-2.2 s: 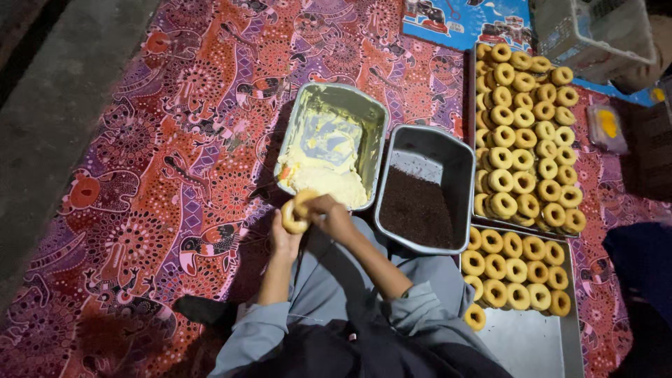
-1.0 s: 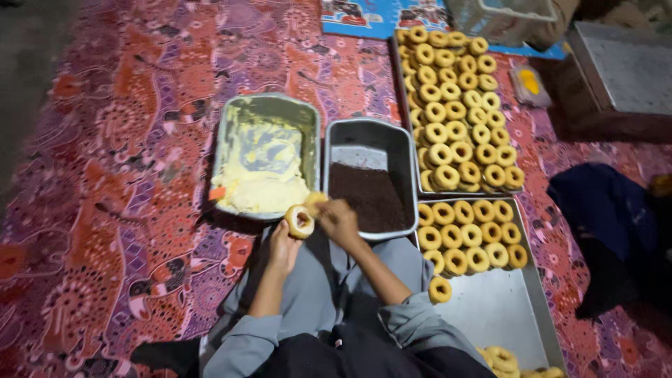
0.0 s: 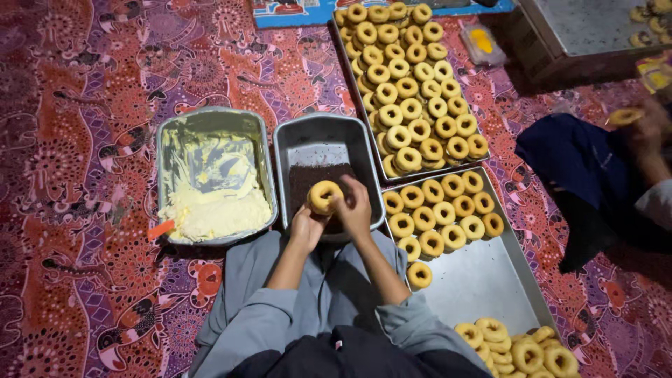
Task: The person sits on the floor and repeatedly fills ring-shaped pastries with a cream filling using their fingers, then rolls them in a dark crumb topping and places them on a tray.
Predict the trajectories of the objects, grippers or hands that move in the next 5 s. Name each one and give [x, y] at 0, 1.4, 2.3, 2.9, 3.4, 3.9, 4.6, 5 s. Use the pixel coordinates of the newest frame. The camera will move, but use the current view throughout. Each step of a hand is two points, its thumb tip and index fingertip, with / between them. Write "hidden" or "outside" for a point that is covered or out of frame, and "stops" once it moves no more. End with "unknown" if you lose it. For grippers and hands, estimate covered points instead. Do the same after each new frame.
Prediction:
golden ring doughnut: [326, 195] [438, 266] stops
golden ring doughnut: hidden hidden [241, 212] [244, 211] [241, 213] [267, 225] [346, 196] [322, 197]
golden ring doughnut: hidden hidden [217, 276] [213, 255] [214, 254] [264, 244] [319, 200] [317, 210]
left hand: [310, 205]/[317, 192] [290, 240]/[285, 229] [186, 275]/[208, 264] [186, 264]/[207, 247] [193, 262]/[208, 246] [249, 241]/[260, 230] [316, 203]/[315, 202] [310, 205]/[319, 198]
right hand: [338, 196]/[345, 180] [462, 324]/[474, 312] [236, 228]/[229, 223] [232, 224]/[226, 217] [230, 224]/[225, 220] [273, 246]/[266, 236] [358, 194]/[351, 187] [332, 202]/[339, 186]

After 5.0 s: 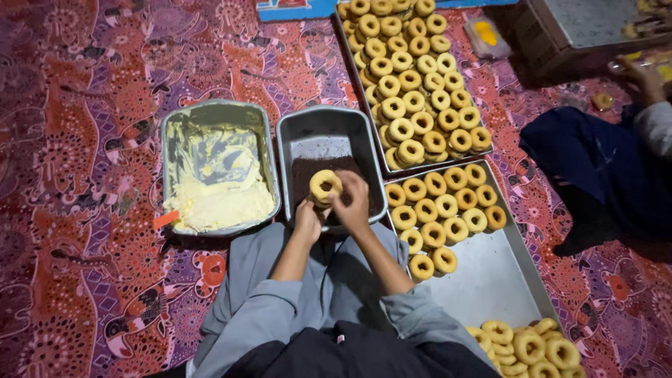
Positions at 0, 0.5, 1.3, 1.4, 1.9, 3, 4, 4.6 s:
golden ring doughnut: [326, 186] [457, 229] [461, 245] stops
golden ring doughnut: [320, 200] [452, 238] hidden hidden hidden hidden hidden hidden
golden ring doughnut: hidden hidden hidden hidden [398, 248] [237, 201] [227, 213] [321, 187]
golden ring doughnut: hidden hidden hidden hidden hidden [208, 250] [216, 247] [277, 225]
left hand: [314, 194]/[322, 187] [320, 199]/[313, 189] [327, 208]/[321, 196] [327, 209]/[321, 198] [330, 238]/[336, 234] [185, 252]/[199, 241] [195, 252]/[206, 237] [265, 220]/[276, 212]
right hand: [336, 189]/[343, 173] [455, 237]/[467, 233] [473, 325]/[483, 312] [474, 326]/[483, 312] [395, 267]/[408, 252] [226, 213]/[221, 201] [228, 230]/[218, 223] [316, 197]/[317, 192]

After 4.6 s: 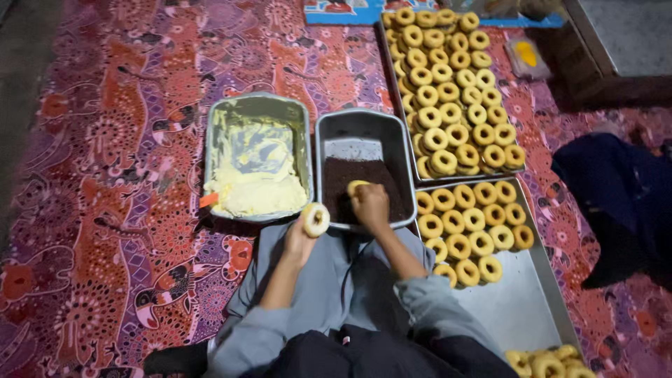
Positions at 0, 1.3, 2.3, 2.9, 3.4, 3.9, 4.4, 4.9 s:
golden ring doughnut: [358, 189] [466, 217] [510, 262] stops
golden ring doughnut: [315, 219] [462, 220] hidden hidden hidden hidden hidden hidden
golden ring doughnut: hidden hidden hidden hidden [368, 243] [266, 244] [241, 230] [250, 219]
golden ring doughnut: hidden hidden hidden hidden [370, 259] [257, 248] [243, 240] [248, 237]
left hand: [304, 213]/[315, 207] [366, 197]/[353, 179] [346, 211]/[339, 199] [335, 224]/[327, 216] [346, 233]/[358, 233] [243, 247]/[260, 236] [224, 239]/[242, 227] [224, 238]/[243, 225]
right hand: [355, 198]/[357, 193] [474, 220]/[476, 213] [552, 359]/[561, 350] [560, 354]/[585, 376] [374, 250]/[371, 235] [275, 256]/[270, 242] [256, 238]/[246, 231] [260, 230]/[255, 223]

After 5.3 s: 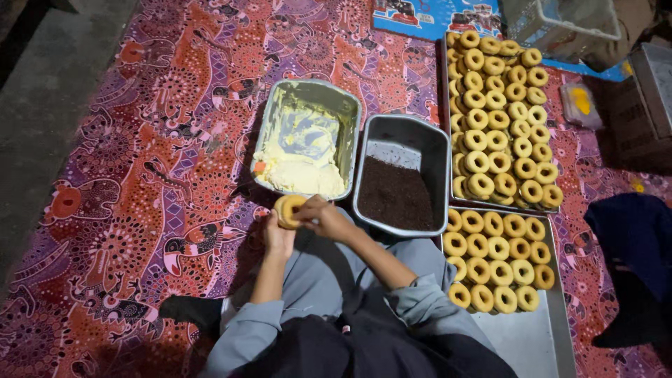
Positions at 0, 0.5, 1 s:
golden ring doughnut: [293, 210] [369, 206] [431, 204]
golden ring doughnut: [284, 215] [359, 209] [396, 197]
left hand: [271, 210]/[283, 201] [351, 204]/[357, 202] [396, 194]/[392, 197]
right hand: [304, 224]/[298, 213] [402, 198]/[406, 196] [445, 208]/[438, 198]

